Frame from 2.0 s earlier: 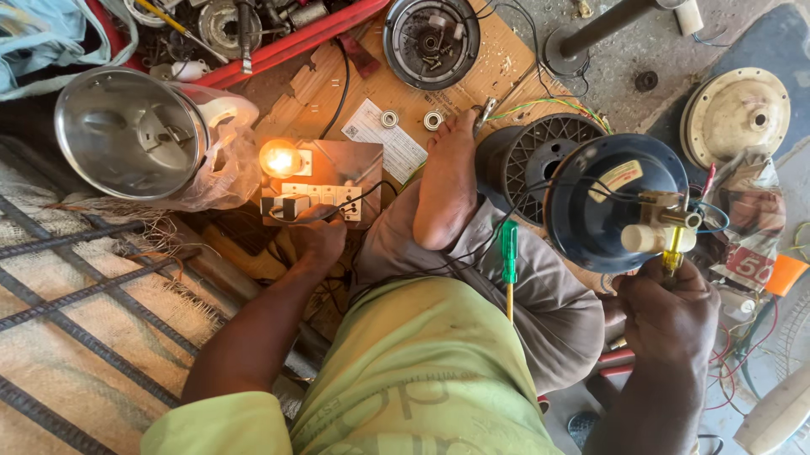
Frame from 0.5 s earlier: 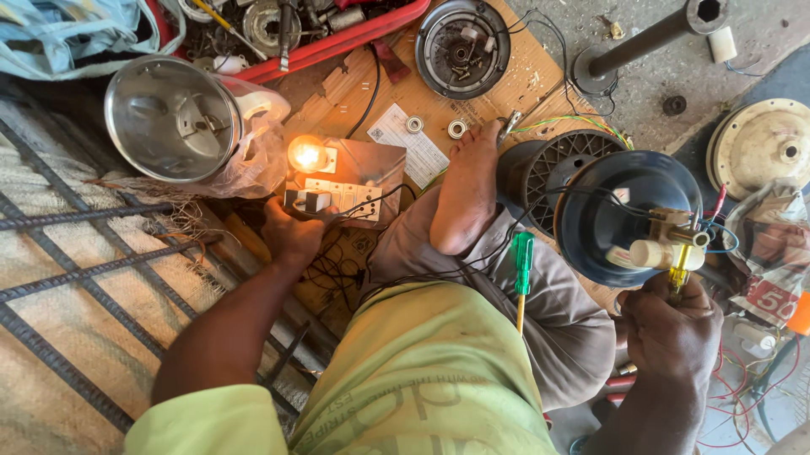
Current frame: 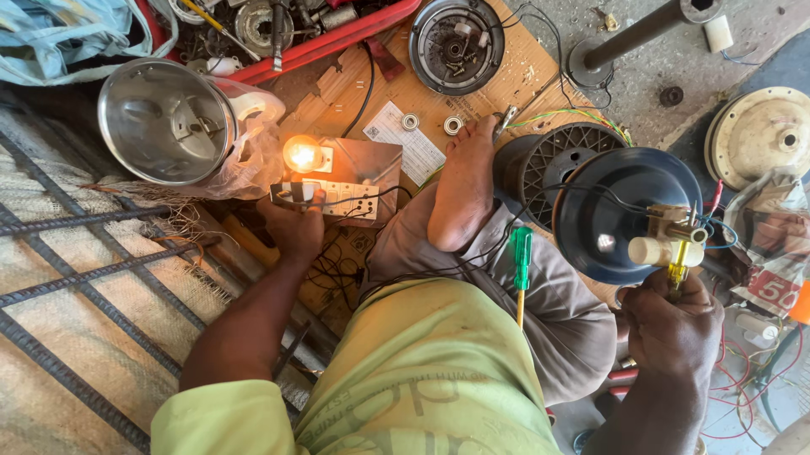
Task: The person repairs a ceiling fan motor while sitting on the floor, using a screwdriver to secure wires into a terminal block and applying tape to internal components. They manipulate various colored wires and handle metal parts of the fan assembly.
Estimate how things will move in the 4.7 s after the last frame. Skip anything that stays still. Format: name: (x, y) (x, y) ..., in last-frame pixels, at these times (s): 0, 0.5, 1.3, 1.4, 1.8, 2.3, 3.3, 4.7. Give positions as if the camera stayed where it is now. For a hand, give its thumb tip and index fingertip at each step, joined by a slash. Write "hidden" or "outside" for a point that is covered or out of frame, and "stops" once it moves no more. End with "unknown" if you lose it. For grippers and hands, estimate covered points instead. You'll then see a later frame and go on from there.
black power adapter with white tape: (296, 192) (399, 135) (421, 148) stops
black lead wire: (481, 255) (481, 255) (462, 261) (460, 261) (458, 262) (461, 264) (461, 265) (471, 268)
left hand: (321, 196)/(281, 191) (410, 155)/(385, 134) (349, 215)/(347, 220) (336, 218)/(335, 220) (299, 215)/(295, 225) (301, 216)/(299, 223) (295, 210)/(295, 212) (305, 211)/(302, 213)
right hand: (632, 293)/(648, 289) (632, 295)/(649, 293) (633, 297)/(645, 287) (632, 296)/(642, 282) (632, 297)/(644, 291) (634, 300)/(647, 292) (631, 300)/(647, 295) (628, 307)/(651, 308)

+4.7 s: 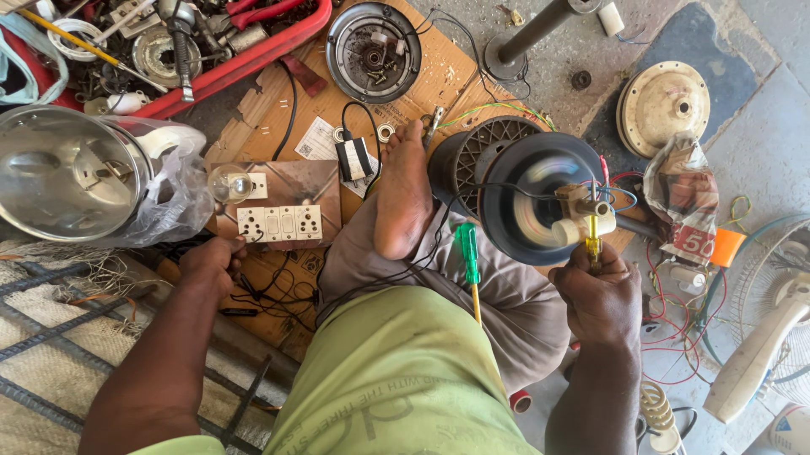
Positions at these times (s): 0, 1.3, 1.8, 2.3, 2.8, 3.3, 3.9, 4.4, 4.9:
dark blue ceiling fan motor: (547, 198) (541, 196) (540, 197) (541, 196) (538, 197) (543, 195) (562, 194) (583, 213) (549, 209)
yellow tester screwdriver: (592, 238) (588, 234) (587, 234) (587, 235) (586, 235) (593, 233) (629, 248) (664, 260) (632, 251)
black lead wire: (418, 265) (417, 261) (418, 261) (416, 260) (417, 261) (417, 255) (426, 173) (435, 183) (420, 184)
left hand: (242, 240)/(240, 243) (247, 241)/(245, 245) (248, 241)/(246, 245) (247, 240)/(245, 244) (246, 241)/(245, 244) (272, 233)/(265, 235) (483, 123)/(518, 149) (490, 129)/(525, 158) (468, 163)/(478, 160)
right hand: (562, 273)/(581, 270) (556, 268)/(573, 263) (557, 267)/(574, 263) (557, 267)/(567, 252) (556, 268)/(570, 256) (557, 265)/(573, 261) (527, 267)/(537, 270) (528, 271)/(542, 274) (517, 264)/(535, 266)

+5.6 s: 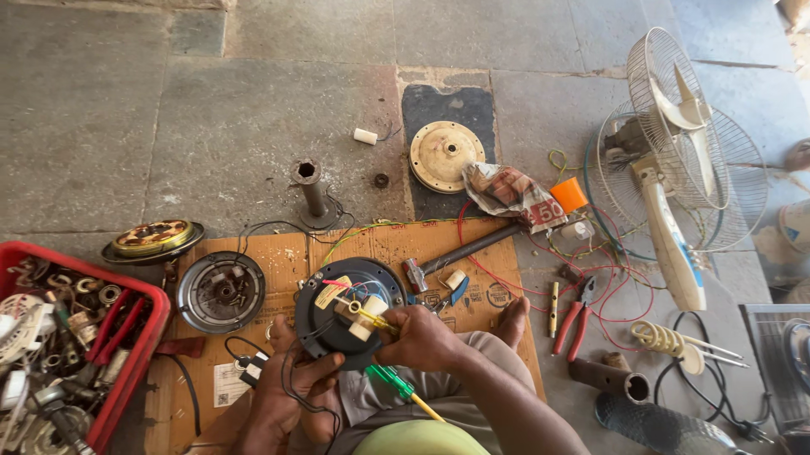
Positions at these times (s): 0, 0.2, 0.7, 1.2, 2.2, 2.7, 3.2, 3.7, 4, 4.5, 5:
yellow tester screwdriver: (377, 321) (421, 316) (448, 288) (428, 319) stops
black lead wire: (289, 382) (285, 385) (278, 362) (335, 377) (427, 306) (537, 269) (417, 285) (433, 255) (399, 247) (376, 257) (381, 252)
left hand: (336, 353)/(332, 341) (286, 358)/(309, 356) (259, 405)/(256, 388) (344, 413)/(358, 404) (425, 334)/(412, 319) (414, 298)/(408, 299) (410, 293)/(408, 302) (384, 253)/(383, 272) (364, 241)/(370, 257) (371, 239)/(384, 253) (369, 237)/(387, 246)
right hand: (384, 358)/(398, 346) (425, 350)/(439, 339) (447, 303)/(450, 306) (441, 302)/(434, 303) (440, 318)/(435, 318) (681, 261)/(687, 248) (419, 303)/(398, 255) (542, 271)/(540, 260) (486, 303)/(486, 295) (387, 252)/(386, 245) (392, 237)/(392, 237)

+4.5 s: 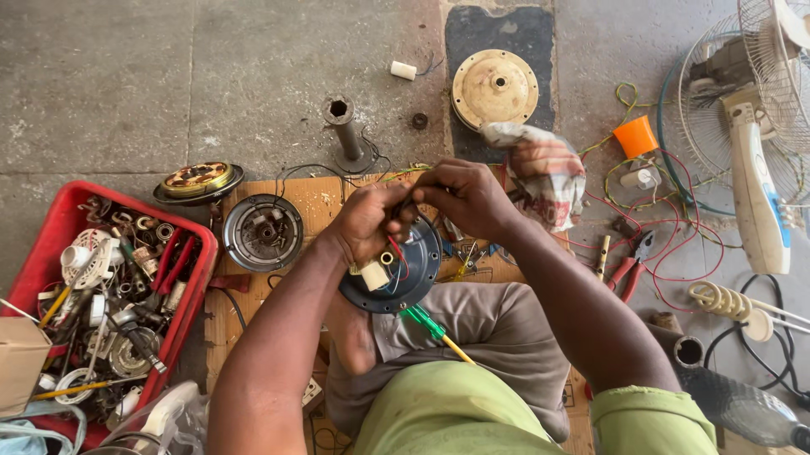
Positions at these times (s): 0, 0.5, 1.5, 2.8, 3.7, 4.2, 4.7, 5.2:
black lead wire: (408, 202) (415, 198) (437, 185) (386, 188) (420, 212) (412, 195) (424, 213) (438, 234)
left hand: (405, 184)/(417, 199) (403, 182)/(420, 191) (389, 184)/(395, 201) (357, 176)/(369, 181) (393, 176)/(402, 197) (376, 181)/(389, 198) (398, 184)/(408, 205) (428, 201)/(429, 234)
right hand: (418, 196)/(418, 189) (427, 183)/(427, 183) (546, 195)/(545, 184) (439, 211)/(439, 205) (407, 192)/(406, 181) (498, 202)/(494, 192) (403, 236)/(398, 230) (436, 203)/(430, 196)

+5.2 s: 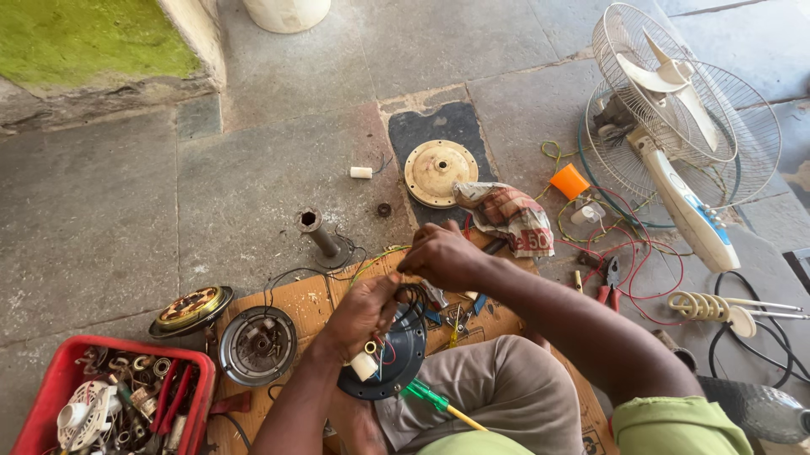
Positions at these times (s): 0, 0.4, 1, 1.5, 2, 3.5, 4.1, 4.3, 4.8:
black lead wire: (411, 300) (403, 302) (401, 300) (403, 296) (412, 291) (405, 288) (388, 293) (390, 289) (399, 290)
left hand: (394, 273)/(403, 302) (389, 268)/(396, 294) (387, 267)/(390, 294) (389, 253)/(402, 279) (396, 262)/(399, 285) (400, 278)/(407, 274) (385, 263)/(395, 265) (385, 262)/(391, 269) (395, 262)/(407, 270)
right hand: (403, 272)/(397, 268) (399, 271)/(390, 260) (413, 299)/(402, 279) (407, 277)/(402, 263) (403, 256)/(405, 270) (408, 292)/(402, 273) (393, 288)/(386, 266) (393, 275)/(388, 262) (407, 257)/(403, 260)

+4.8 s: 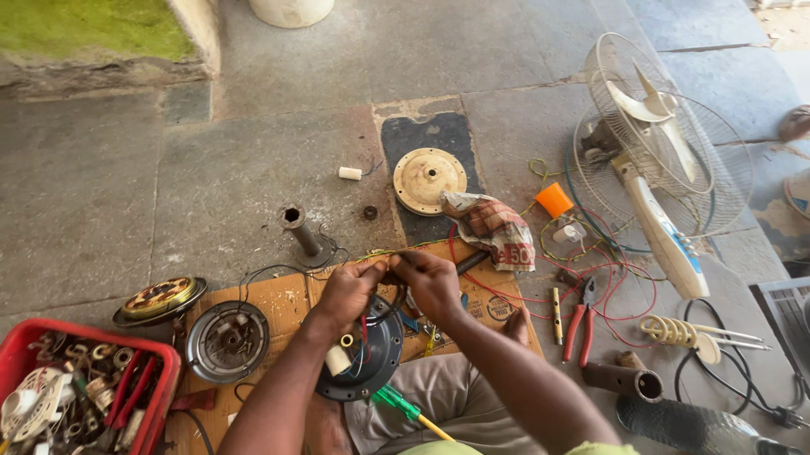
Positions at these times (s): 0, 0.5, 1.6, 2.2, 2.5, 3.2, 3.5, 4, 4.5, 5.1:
black lead wire: (385, 291) (379, 287) (359, 256) (354, 266) (360, 279) (375, 293) (372, 286) (366, 282) (368, 282) (362, 276)
left hand: (383, 263)/(394, 272) (381, 275)/(385, 251) (349, 251)/(353, 238) (361, 255)/(352, 248) (364, 267)/(367, 256) (378, 282)/(379, 270) (371, 267)/(371, 256) (367, 253)/(368, 250) (363, 253)/(362, 260) (357, 255)/(362, 265)
right hand: (396, 258)/(391, 261) (397, 249)/(394, 259) (383, 277)/(378, 266) (359, 275)/(361, 266) (379, 269)/(373, 278) (394, 265)/(381, 268) (381, 276)/(367, 272) (388, 272)/(376, 260) (372, 302)/(369, 262) (373, 294)/(371, 267)

